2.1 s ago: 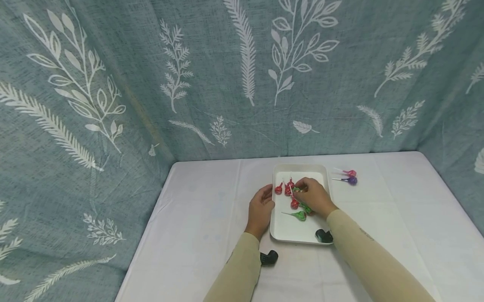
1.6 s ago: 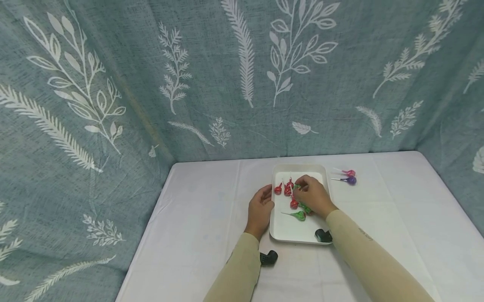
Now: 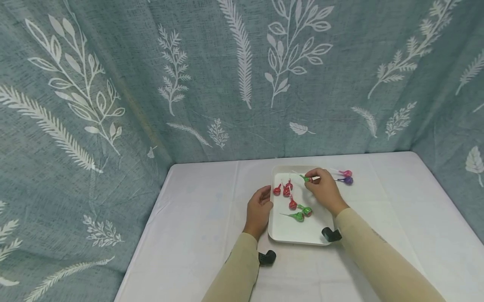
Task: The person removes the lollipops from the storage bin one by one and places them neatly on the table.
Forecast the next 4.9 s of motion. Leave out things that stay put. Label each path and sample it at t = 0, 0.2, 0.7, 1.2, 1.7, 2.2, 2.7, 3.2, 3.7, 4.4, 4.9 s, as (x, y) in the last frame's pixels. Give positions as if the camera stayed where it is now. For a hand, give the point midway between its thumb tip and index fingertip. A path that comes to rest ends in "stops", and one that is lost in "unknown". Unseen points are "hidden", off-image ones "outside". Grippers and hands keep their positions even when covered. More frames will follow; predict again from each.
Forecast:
green lollipop: (306, 180) (309, 178) (314, 177) (322, 177) (330, 181) (338, 183) (346, 184) (349, 184) stops
right hand: (294, 179) (298, 178) (303, 174) (311, 174) (319, 178) (327, 180) (334, 180) (338, 181) stops

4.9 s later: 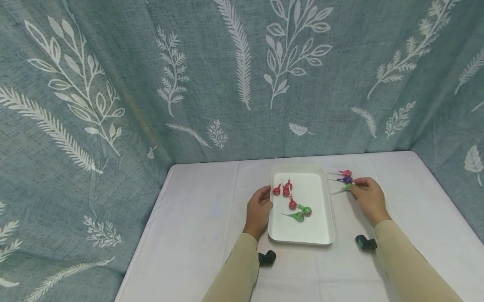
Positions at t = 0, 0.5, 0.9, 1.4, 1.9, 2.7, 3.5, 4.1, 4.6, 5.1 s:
red lollipop: (293, 205) (293, 205) (293, 205) (293, 205) (293, 205) (293, 205) (290, 206) (289, 205) (292, 199) (299, 191)
right hand: (339, 182) (334, 179) (324, 177) (312, 179) (306, 182) (287, 191) (279, 202) (278, 205) (280, 199) (287, 191)

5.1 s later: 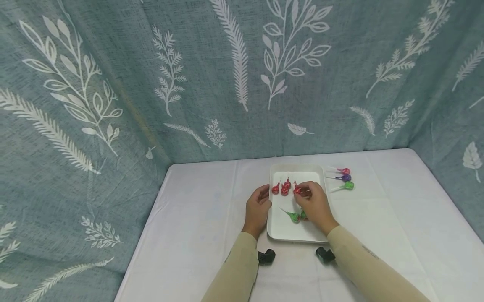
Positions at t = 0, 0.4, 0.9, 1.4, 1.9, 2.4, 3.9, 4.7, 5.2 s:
red lollipop: (297, 190) (299, 193) (302, 191) (308, 190) (316, 189) (326, 192) (353, 195) (351, 195) (350, 192)
right hand: (285, 190) (287, 192) (290, 189) (296, 188) (303, 186) (313, 189) (340, 192) stops

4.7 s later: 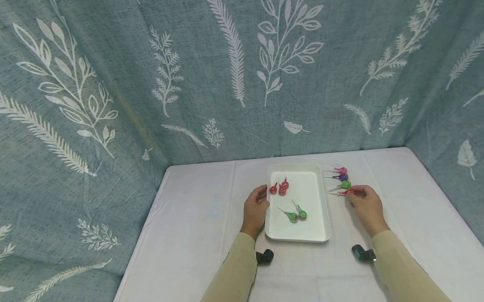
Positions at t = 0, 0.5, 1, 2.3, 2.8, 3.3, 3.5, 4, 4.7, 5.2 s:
right hand: (336, 189) (336, 187) (336, 188) (336, 185) (329, 181) (308, 185) (301, 189) (289, 200) (284, 212) (283, 212)

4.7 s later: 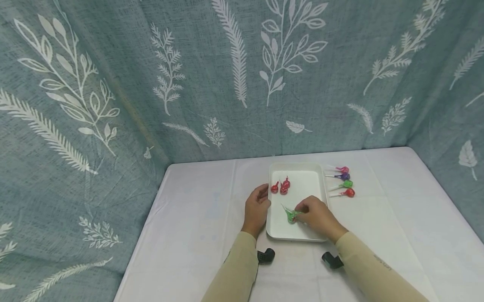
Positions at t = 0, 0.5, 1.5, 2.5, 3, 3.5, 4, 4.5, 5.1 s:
green and red lollipop: (299, 214) (300, 213) (301, 205) (339, 195) (349, 198) (349, 200) (344, 211) (339, 212) (353, 205)
right hand: (285, 212) (285, 213) (286, 204) (326, 191) (337, 194) (339, 195) (335, 197) (326, 211) (337, 203)

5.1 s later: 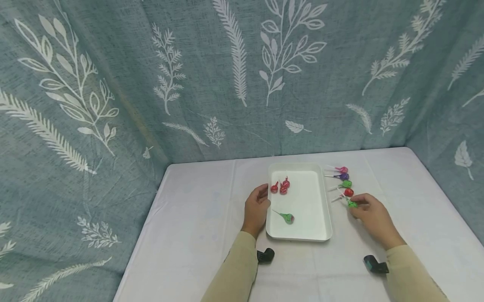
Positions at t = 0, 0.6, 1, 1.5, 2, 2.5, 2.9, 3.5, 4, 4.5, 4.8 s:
right hand: (336, 202) (341, 198) (337, 196) (336, 194) (336, 194) (338, 192) (340, 191) (327, 186) (306, 184) (286, 183) (281, 180)

